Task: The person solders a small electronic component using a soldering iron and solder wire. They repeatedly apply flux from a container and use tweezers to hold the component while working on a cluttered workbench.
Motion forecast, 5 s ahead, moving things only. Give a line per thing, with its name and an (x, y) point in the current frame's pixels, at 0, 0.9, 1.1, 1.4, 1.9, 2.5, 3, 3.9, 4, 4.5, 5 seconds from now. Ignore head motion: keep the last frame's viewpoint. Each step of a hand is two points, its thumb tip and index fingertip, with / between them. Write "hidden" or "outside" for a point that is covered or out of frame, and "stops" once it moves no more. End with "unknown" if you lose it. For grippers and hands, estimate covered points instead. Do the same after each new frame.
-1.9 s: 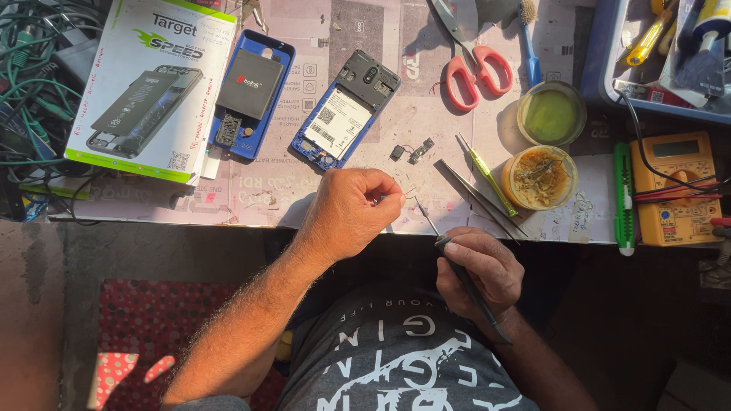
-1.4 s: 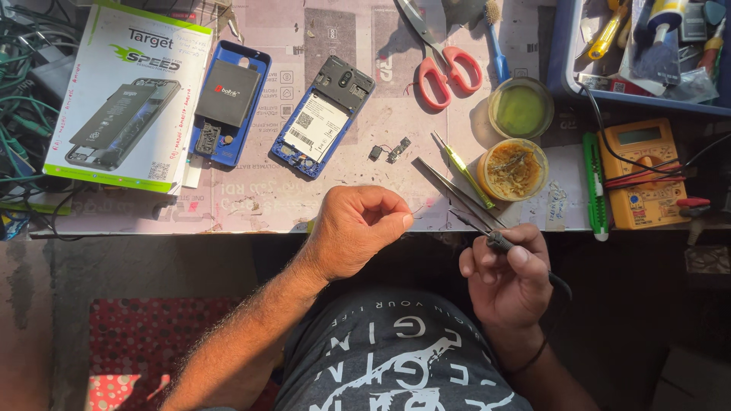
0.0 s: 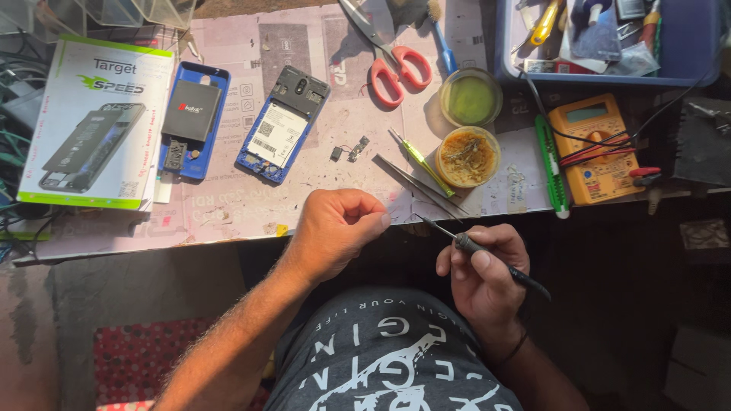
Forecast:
black soldering iron: (477, 251) (492, 242) (491, 241) (490, 239) (491, 239) (489, 238) (490, 238) (415, 262) stops
small component with thin wire leads: (392, 213) (375, 208) (375, 207) (376, 206) (377, 206) (376, 205) (375, 206) (363, 215) stops
left hand: (382, 220)/(382, 226) (368, 211)/(366, 214) (369, 211)/(366, 214) (369, 210)/(368, 213) (369, 209)/(369, 212) (370, 210)/(368, 213) (369, 210)/(368, 212) (355, 219)/(354, 221) stops
right hand: (483, 256)/(481, 240) (476, 227)/(482, 217) (476, 227)/(482, 217) (475, 225)/(481, 215) (476, 224)/(481, 215) (475, 226)/(480, 217) (476, 225)/(481, 216) (406, 256)/(407, 250) (406, 256)/(408, 249) (401, 255)/(402, 248) (400, 257)/(402, 248)

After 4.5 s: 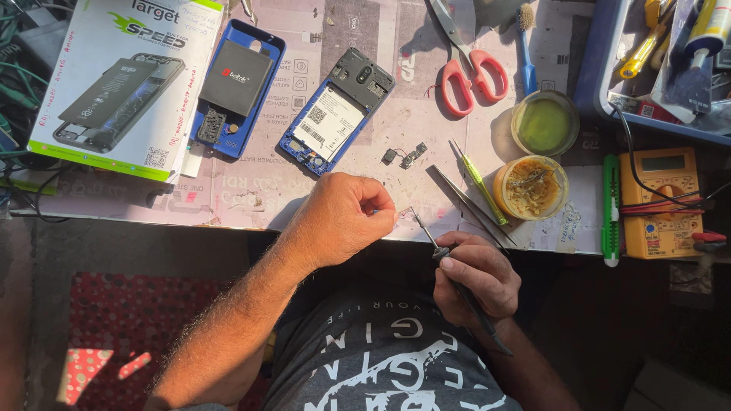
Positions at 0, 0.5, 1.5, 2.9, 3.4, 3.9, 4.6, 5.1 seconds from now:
black soldering iron: (452, 273) (452, 273) (477, 252) (474, 254) (473, 255) (472, 254) (453, 277) (452, 276)
right hand: (439, 263)/(447, 260) (438, 266)/(446, 260) (479, 254)/(477, 240) (476, 256)/(475, 240) (476, 256)/(474, 242) (475, 257)/(473, 242) (436, 271)/(446, 264) (439, 268)/(452, 261)

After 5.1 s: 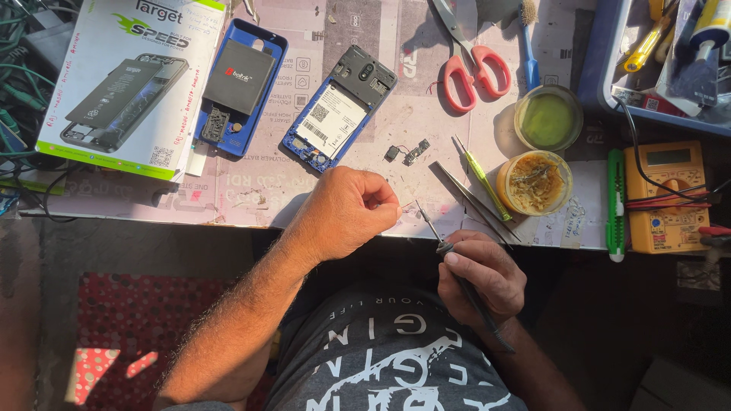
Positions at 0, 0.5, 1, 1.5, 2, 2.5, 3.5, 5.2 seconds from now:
black soldering iron: (455, 269) (478, 233) (499, 234) (478, 230) (479, 229) (467, 234) (469, 234) (440, 396)
small component with thin wire leads: (404, 205) (411, 233) (411, 239) (413, 242) (414, 233) (412, 230) (413, 229) (386, 210)
left hand: (394, 212)/(390, 215) (401, 236)/(396, 237) (400, 245)/(397, 246) (403, 247)/(399, 247) (407, 236)/(406, 243) (407, 235)/(401, 244) (408, 227)/(404, 233) (376, 214)/(374, 215)
right hand: (441, 262)/(455, 255) (423, 244)/(452, 210) (447, 240)/(475, 222) (429, 242)/(454, 221) (431, 238)/(454, 220) (418, 247)/(441, 229) (422, 240)/(449, 223) outside

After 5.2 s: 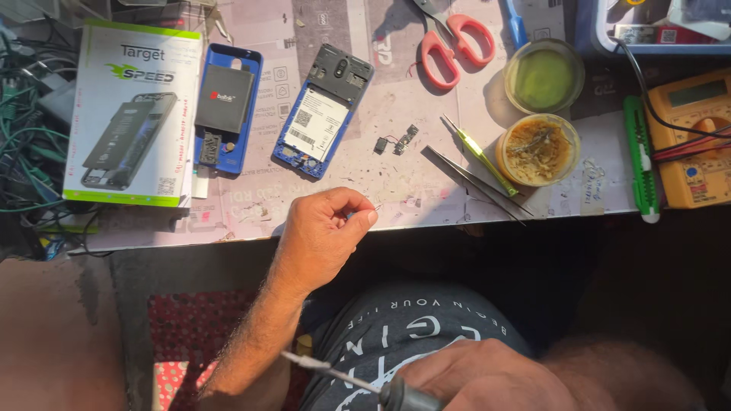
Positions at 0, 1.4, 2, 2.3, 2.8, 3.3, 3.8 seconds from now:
black soldering iron: (402, 397) (431, 260) stops
right hand: outside (422, 255)/(423, 240) (409, 263)/(417, 245) (410, 256)/(410, 245) stops

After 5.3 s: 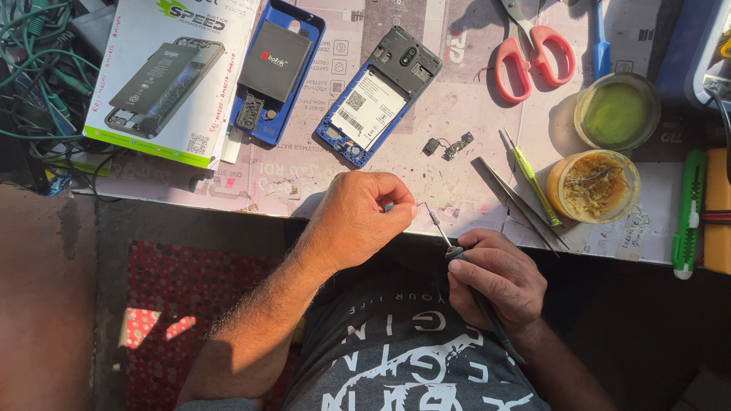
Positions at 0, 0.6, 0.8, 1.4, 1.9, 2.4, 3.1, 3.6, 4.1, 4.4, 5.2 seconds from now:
black soldering iron: (468, 277) (468, 278) (468, 278) (469, 277) (471, 278) (510, 250) (508, 197) (464, 173) (464, 170) (461, 172) (466, 238)
small component with thin wire leads: (418, 205) (417, 206) (419, 206) (419, 205) (420, 205) (415, 191) (405, 174) (411, 183) (413, 182) (412, 184) (402, 174)
left hand: (411, 209)/(409, 210) (410, 210)/(409, 211) (412, 209)/(408, 210) (412, 210)/(408, 210) (413, 210)/(409, 210) (409, 197)/(410, 201) (399, 185)/(401, 182) (406, 184)/(396, 159) (408, 189)/(401, 162) (414, 192)/(404, 163) (396, 177)/(386, 151)
right hand: (447, 267)/(455, 259) (448, 268)/(454, 260) (448, 268)/(454, 260) (450, 267)/(456, 259) (451, 267)/(456, 261) (508, 250)/(505, 232) (516, 196)/(499, 177) (430, 185)/(445, 158) (434, 185)/(450, 156) (429, 186)/(447, 157) (451, 239)/(462, 220)

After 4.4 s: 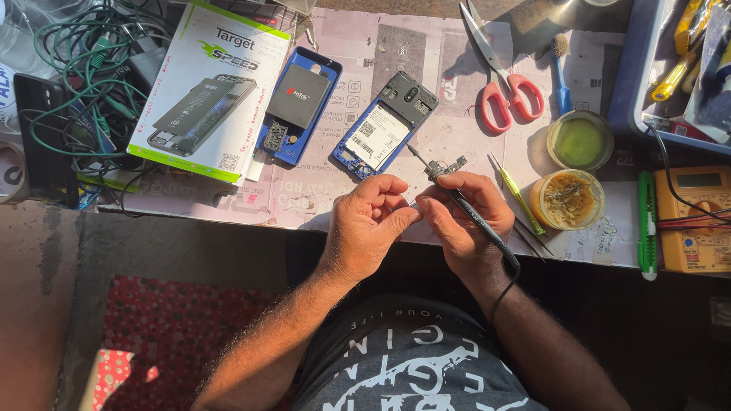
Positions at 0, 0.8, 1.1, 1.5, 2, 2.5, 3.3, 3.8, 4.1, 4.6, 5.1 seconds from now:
black soldering iron: (456, 195) (464, 249) (458, 261) (453, 257) (452, 254) (453, 255) (455, 253) (455, 253) (490, 225) (479, 223) (479, 222)
small component with thin wire leads: (413, 205) (404, 197) (401, 193) (398, 192) (399, 192) (399, 191) (399, 191) (399, 191) (396, 193) stops
left hand: (415, 212)/(405, 188) (400, 200)/(391, 177) (396, 198)/(387, 172) (394, 198)/(388, 175) (395, 198)/(390, 174) (396, 197)/(391, 173) (396, 198)/(391, 174) (396, 197)/(391, 175) (392, 198)/(383, 174) stops
right hand: (428, 207)/(443, 182) (451, 250)/(461, 233) (442, 257)/(445, 249) (440, 247)/(449, 240) (438, 245)/(447, 236) (439, 245)/(449, 236) (442, 241)/(451, 234) (442, 242)/(453, 234) (492, 222)/(486, 215) (480, 219)/(473, 213) (480, 220)/(473, 212)

